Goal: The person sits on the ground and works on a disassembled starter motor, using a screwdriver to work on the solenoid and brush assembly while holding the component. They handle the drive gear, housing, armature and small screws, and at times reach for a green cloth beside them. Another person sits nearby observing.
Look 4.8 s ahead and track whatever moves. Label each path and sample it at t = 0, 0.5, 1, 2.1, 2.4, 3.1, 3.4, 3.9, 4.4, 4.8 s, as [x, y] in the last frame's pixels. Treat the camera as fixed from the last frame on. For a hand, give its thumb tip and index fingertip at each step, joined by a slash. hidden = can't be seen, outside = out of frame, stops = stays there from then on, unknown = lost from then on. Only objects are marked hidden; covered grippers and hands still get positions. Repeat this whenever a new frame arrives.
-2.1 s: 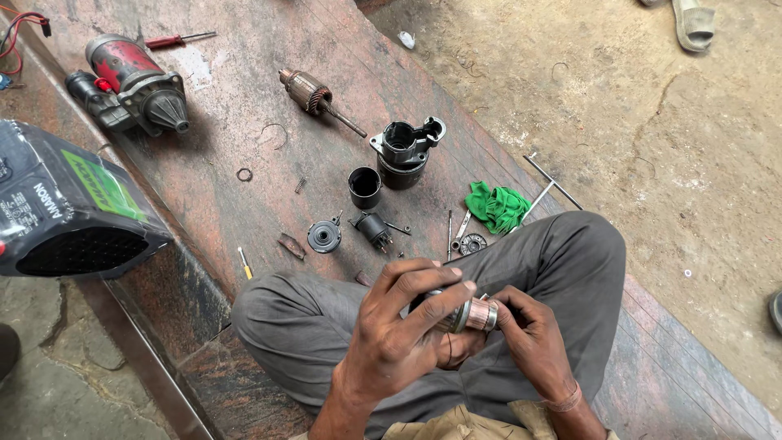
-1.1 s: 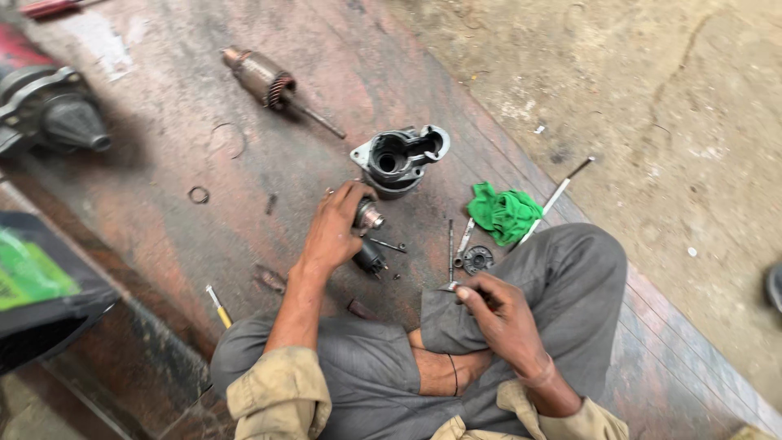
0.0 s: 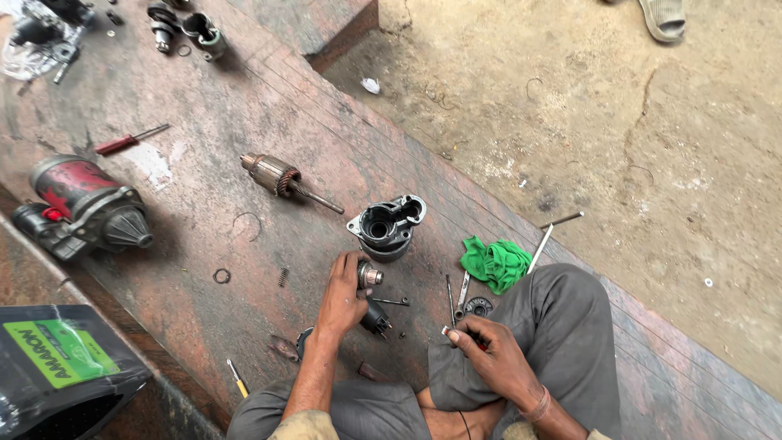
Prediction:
metal starter drive gear: [368, 275] [394, 285] [399, 284] [403, 288] [406, 291] [405, 293] [407, 292] [412, 290] [413, 286] [412, 282]
slim orange-red screwdriver: [474, 337] [463, 329] hidden [434, 282] [441, 286] stops
left hand: [362, 293]/[366, 257] [390, 297]/[394, 262] [389, 300]/[397, 263] [405, 307]/[398, 266] [410, 312]/[403, 270] [413, 311]/[412, 277] [420, 313]/[414, 277] [424, 310]/[417, 275] [428, 306]/[421, 272] [427, 303]/[419, 269]
right hand: [450, 335]/[457, 338] [445, 329]/[451, 336] [456, 262]/[438, 248] [428, 284]/[427, 275] [435, 287]/[434, 277] [433, 293]/[436, 284] [434, 297]/[434, 289] [446, 312]/[433, 292] [436, 303]/[431, 295] [450, 303]/[439, 289]

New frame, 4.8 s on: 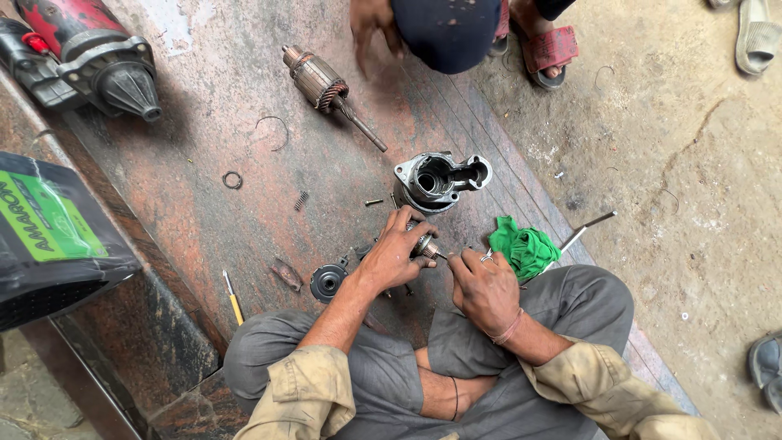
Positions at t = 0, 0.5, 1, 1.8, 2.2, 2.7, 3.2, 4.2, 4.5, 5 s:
left hand: [433, 268]/[435, 232] [432, 275]/[433, 238] [436, 276]/[436, 240] [432, 267]/[436, 235] [433, 270]/[436, 234] [431, 261]/[434, 229] [426, 267]/[430, 232] [415, 273]/[428, 235] stops
right hand: [459, 275]/[453, 258] [451, 274]/[446, 257] [454, 278]/[447, 260] [451, 280]/[440, 256] [457, 281]/[444, 256] [452, 278]/[438, 250] [448, 277]/[436, 253] [464, 254]/[457, 235] [460, 256]/[456, 240] [456, 263]/[456, 248]

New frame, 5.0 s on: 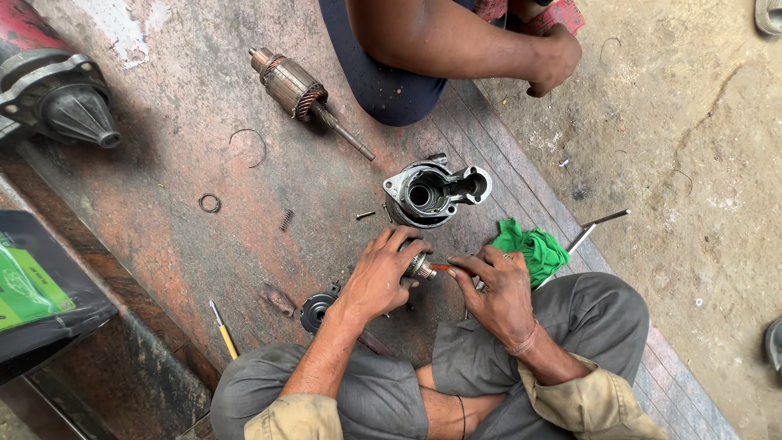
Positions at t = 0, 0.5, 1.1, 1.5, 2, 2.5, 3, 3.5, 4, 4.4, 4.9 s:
right hand: [453, 273]/[453, 257] [456, 281]/[446, 266] [457, 285]/[446, 270] [455, 289]/[443, 275] [454, 286]/[444, 272] [453, 287]/[440, 273] [452, 293]/[442, 276] [460, 293]/[445, 277] [455, 285]/[441, 271] [463, 288]/[447, 272] [462, 286]/[445, 270]

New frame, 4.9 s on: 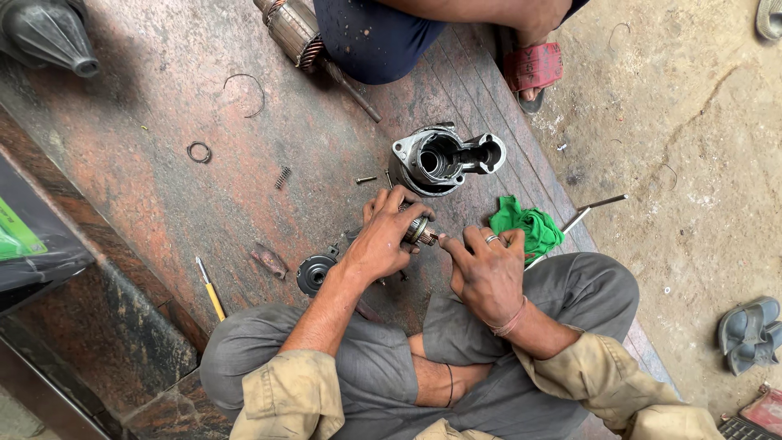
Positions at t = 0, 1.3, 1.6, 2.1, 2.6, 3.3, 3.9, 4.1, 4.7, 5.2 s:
left hand: [413, 252]/[430, 215] [401, 246]/[428, 215] [399, 245]/[427, 214] [409, 246]/[428, 213] [394, 241]/[423, 208] stops
right hand: [458, 257]/[441, 240] [449, 258]/[437, 237] [451, 252]/[436, 235] [445, 253]/[434, 237] [446, 249]/[437, 233] [443, 245]/[434, 232] stops

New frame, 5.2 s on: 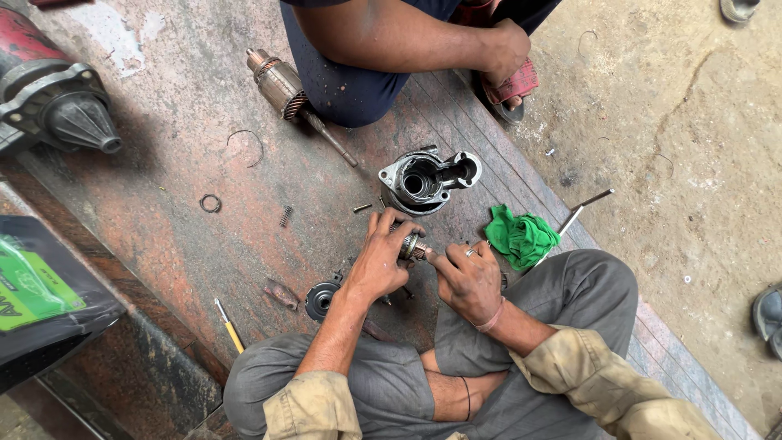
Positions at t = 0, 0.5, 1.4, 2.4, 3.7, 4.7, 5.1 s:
left hand: [401, 266]/[419, 232] [402, 267]/[420, 232] [418, 270]/[423, 233] [419, 267]/[423, 233] stops

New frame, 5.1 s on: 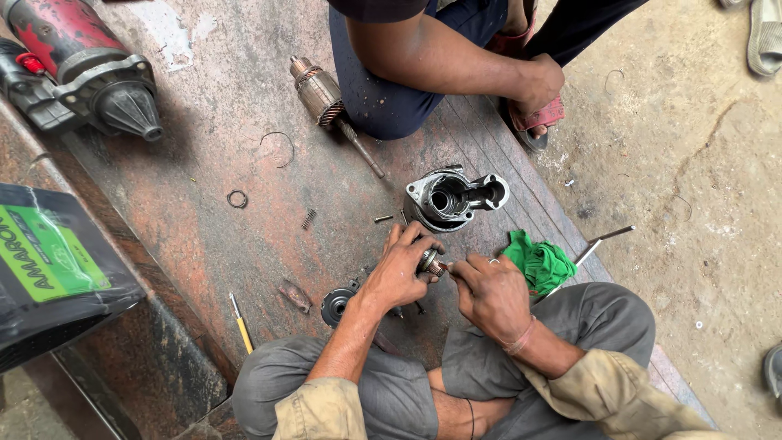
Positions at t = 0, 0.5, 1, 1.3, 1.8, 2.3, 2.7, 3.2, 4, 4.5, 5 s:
slim orange-red screwdriver: [455, 273] [454, 272] [461, 280] [462, 280] [468, 283] [469, 283] [473, 281] [476, 282] [472, 283] stops

